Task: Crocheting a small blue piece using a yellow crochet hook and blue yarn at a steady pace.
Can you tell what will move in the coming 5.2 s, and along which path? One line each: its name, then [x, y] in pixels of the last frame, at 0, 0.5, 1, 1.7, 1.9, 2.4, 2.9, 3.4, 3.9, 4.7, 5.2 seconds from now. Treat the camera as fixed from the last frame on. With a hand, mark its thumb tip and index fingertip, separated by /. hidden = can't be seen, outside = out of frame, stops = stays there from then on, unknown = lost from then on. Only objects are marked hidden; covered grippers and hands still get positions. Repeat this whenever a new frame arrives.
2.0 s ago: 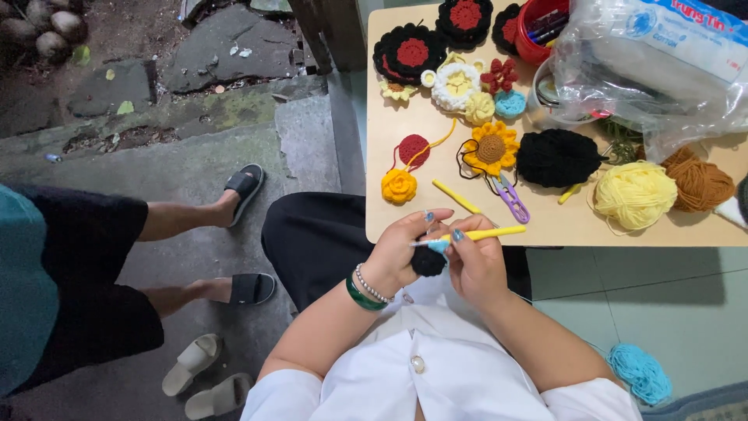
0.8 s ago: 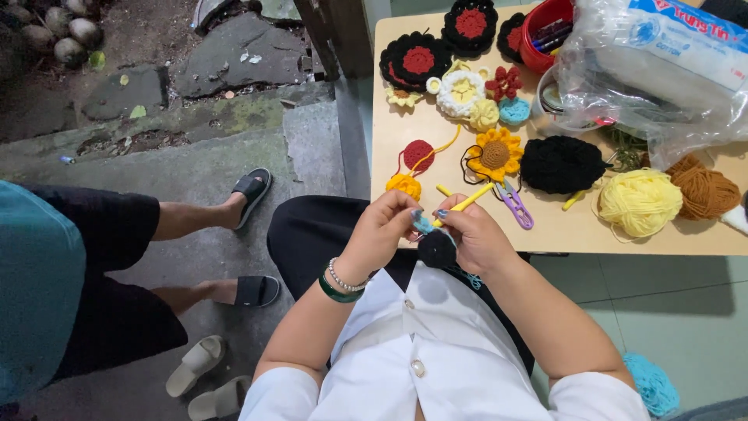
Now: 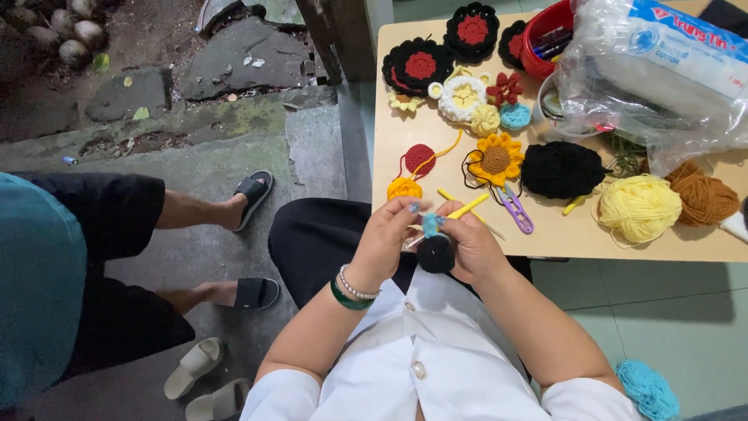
small black and blue crochet piece: [435, 247] [417, 203] [409, 206] [415, 221] [417, 223] [415, 220] [410, 240] [429, 195] [467, 195] [459, 205] [457, 204]
yellow crochet hook: [463, 209] [461, 212] [412, 244] [411, 264] [412, 268] [414, 266] [386, 258] [448, 216] [480, 210] [475, 216] [467, 204]
left hand: [421, 206]/[430, 207] [423, 219]/[408, 188] [418, 214]/[410, 190] [432, 230]/[425, 207] [435, 232]/[428, 210] [434, 229]/[426, 211] [371, 218]/[448, 230] [426, 199]/[421, 180] [462, 216]/[468, 206] [464, 217]/[450, 195] [449, 212]/[448, 193]
right hand: [431, 224]/[435, 217] [446, 202]/[447, 190] [434, 248]/[420, 218] [443, 224]/[433, 216] [443, 220]/[433, 208] [431, 221]/[429, 218] [413, 294]/[423, 280] [440, 240]/[449, 197] [476, 220]/[476, 202] [487, 212]/[479, 199] [480, 214]/[468, 197]

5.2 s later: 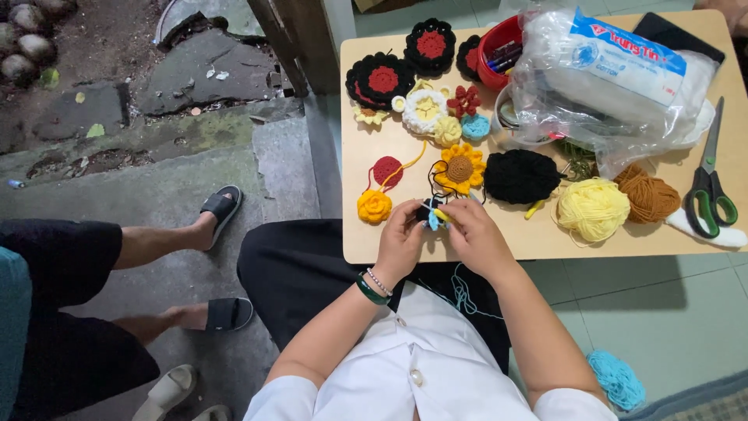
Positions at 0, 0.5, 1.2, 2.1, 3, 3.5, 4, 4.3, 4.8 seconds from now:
small black and blue crochet piece: [430, 214] [435, 218] [429, 172] stops
yellow crochet hook: [439, 214] [446, 210] [456, 205] stops
left hand: [422, 223]/[420, 205] [433, 232]/[426, 202] [420, 227]/[401, 197] [383, 274]/[384, 264] [410, 303]/[411, 303] [332, 236]/[325, 235] [345, 256]/[346, 256] [354, 271]/[356, 269] [356, 286]/[359, 280]
right hand: [452, 224]/[440, 208] [451, 211]/[444, 208] [471, 196]/[462, 177] [466, 303]/[473, 270] [534, 279]/[525, 263] [629, 243]/[670, 228] [610, 220]/[644, 228] [607, 221]/[679, 220] [613, 229]/[682, 220]

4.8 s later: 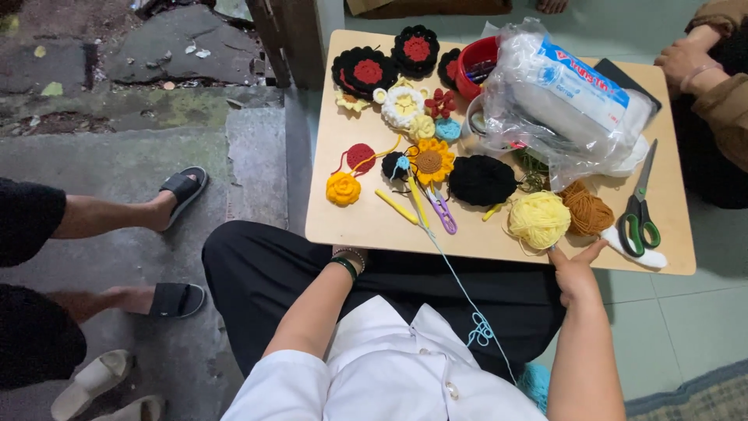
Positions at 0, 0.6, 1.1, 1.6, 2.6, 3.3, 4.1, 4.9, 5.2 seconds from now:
small black and blue crochet piece: [396, 166] [396, 166] [396, 166] [396, 166] [396, 166] [404, 181] [397, 157] [383, 160] [382, 162]
yellow crochet hook: [417, 200] [417, 200] [417, 200] [417, 200] [417, 200] [418, 191] [420, 179] [412, 154] [411, 156]
left hand: [309, 273]/[314, 269] [304, 291]/[308, 282] [319, 282]/[321, 273] [299, 260]/[301, 251] [294, 175]/[296, 165] [394, 195]/[397, 169] [399, 173]/[381, 140] [382, 154]/[383, 149] [383, 157]/[387, 153]
right hand: [550, 242]/[607, 241] [552, 254]/[603, 246] [556, 252]/[613, 244] [560, 235]/[596, 223] [535, 238]/[566, 235] [418, 198]/[419, 199] [420, 165]/[417, 153] [393, 148]/[386, 142] [395, 151]/[390, 149]

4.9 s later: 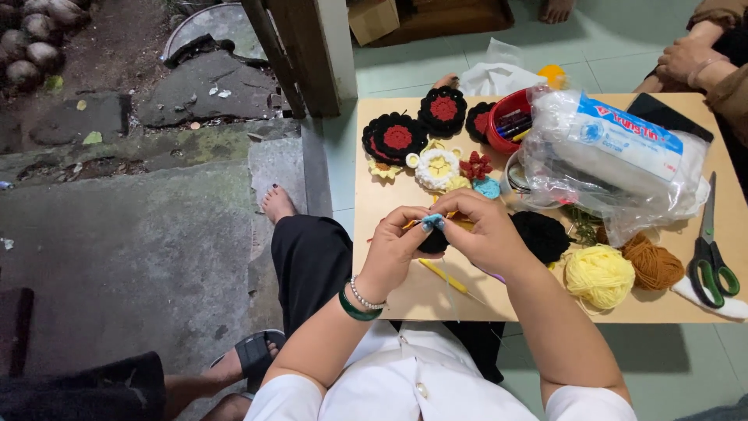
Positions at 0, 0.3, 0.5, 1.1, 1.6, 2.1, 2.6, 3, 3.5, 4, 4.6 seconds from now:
small black and blue crochet piece: [432, 234] [432, 235] [430, 237] [432, 242] [430, 233] [450, 227] [438, 238] [445, 231] [434, 225] [426, 236] [420, 220]
yellow crochet hook: [462, 223] [461, 225] [460, 225] [458, 227] hidden hidden hidden hidden [463, 257] [462, 263] [466, 266]
left hand: [429, 225]/[429, 219] [431, 228]/[435, 223] [427, 228]/[432, 223] [426, 229]/[430, 226] [411, 215]/[421, 215] [433, 233]/[432, 214] [427, 217]/[432, 205] [406, 198]/[418, 193] [433, 242]/[430, 203] [414, 235]/[422, 213] [416, 241]/[412, 195]
right hand: [442, 221]/[434, 215] [443, 222]/[438, 220] [443, 223]/[438, 225] [442, 225]/[442, 230] [424, 252]/[442, 216] [438, 246]/[455, 216] [433, 256]/[443, 220] [435, 249]/[450, 220] [440, 249]/[454, 210] [446, 260]/[454, 234] [464, 264]/[481, 225]

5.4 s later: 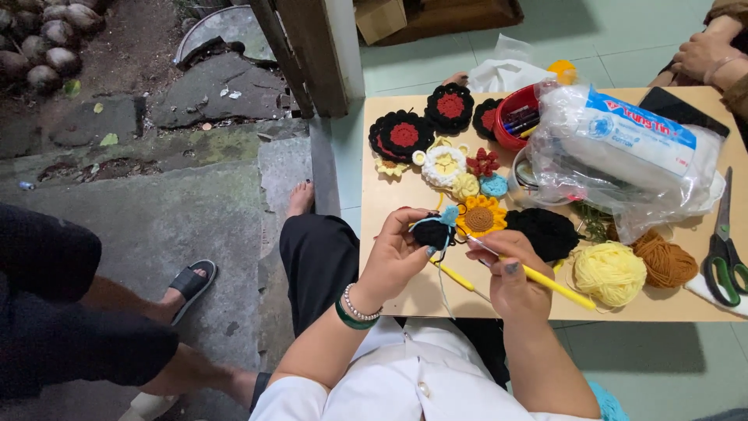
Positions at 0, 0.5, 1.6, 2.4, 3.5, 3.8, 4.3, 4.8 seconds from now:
small black and blue crochet piece: [435, 230] [442, 245] [424, 245] [418, 248] [429, 259] [434, 250] [443, 247] [459, 235]
yellow crochet hook: [543, 280] [481, 266] [440, 224] [536, 270] [482, 303] [467, 295] [475, 300] [499, 285]
left hand: [432, 250]/[422, 216] [426, 247]/[436, 229] [437, 249]/[435, 236] [430, 242]/[429, 232] [435, 261]/[433, 245] [424, 247]/[418, 247] [420, 240]/[422, 237] [412, 244]/[425, 228]
right hand: [517, 260]/[490, 247] [469, 243]/[460, 232] [458, 244]/[449, 237] [499, 249]/[477, 248] [451, 269]/[445, 258] [445, 262]/[452, 257] [449, 257]/[460, 261] [468, 245]/[481, 248]

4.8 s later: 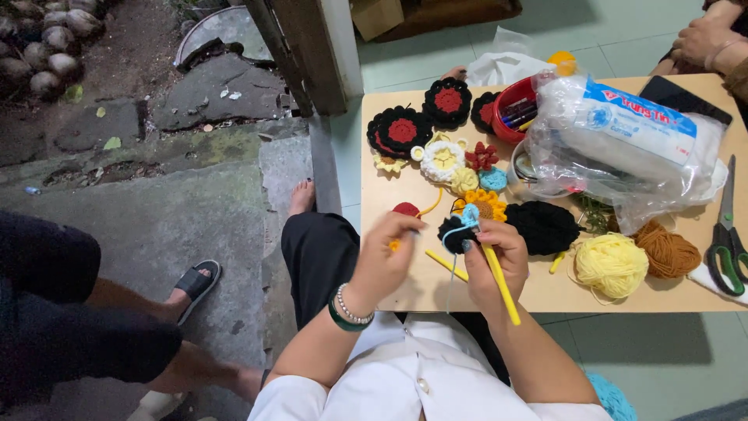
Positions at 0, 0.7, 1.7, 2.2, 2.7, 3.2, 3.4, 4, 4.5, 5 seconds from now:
small black and blue crochet piece: [458, 230] [459, 230] [447, 244] [442, 244] [441, 248] [443, 248] [442, 249] [441, 247] [443, 250] [438, 246]
yellow crochet hook: [499, 280] [485, 284] [474, 313] [490, 277] [495, 255] [501, 258] [499, 258] [517, 271] [518, 275] [517, 296]
left hand: [412, 241]/[424, 224] [409, 273]/[432, 285] [448, 259]/[412, 205] [440, 253]/[400, 198] [436, 251]/[402, 192] [437, 250]/[405, 190] [438, 251]/[401, 187] [439, 260]/[394, 190] [444, 262]/[393, 196] [439, 260]/[387, 201]
right hand: [467, 241]/[481, 243] [468, 238]/[469, 242] [453, 266]/[455, 267] [462, 250]/[468, 247] [484, 241]/[480, 236] [485, 244]/[483, 238] [486, 246]/[483, 239] [490, 257]/[487, 255] [493, 258]/[491, 257] [481, 271]/[483, 270]

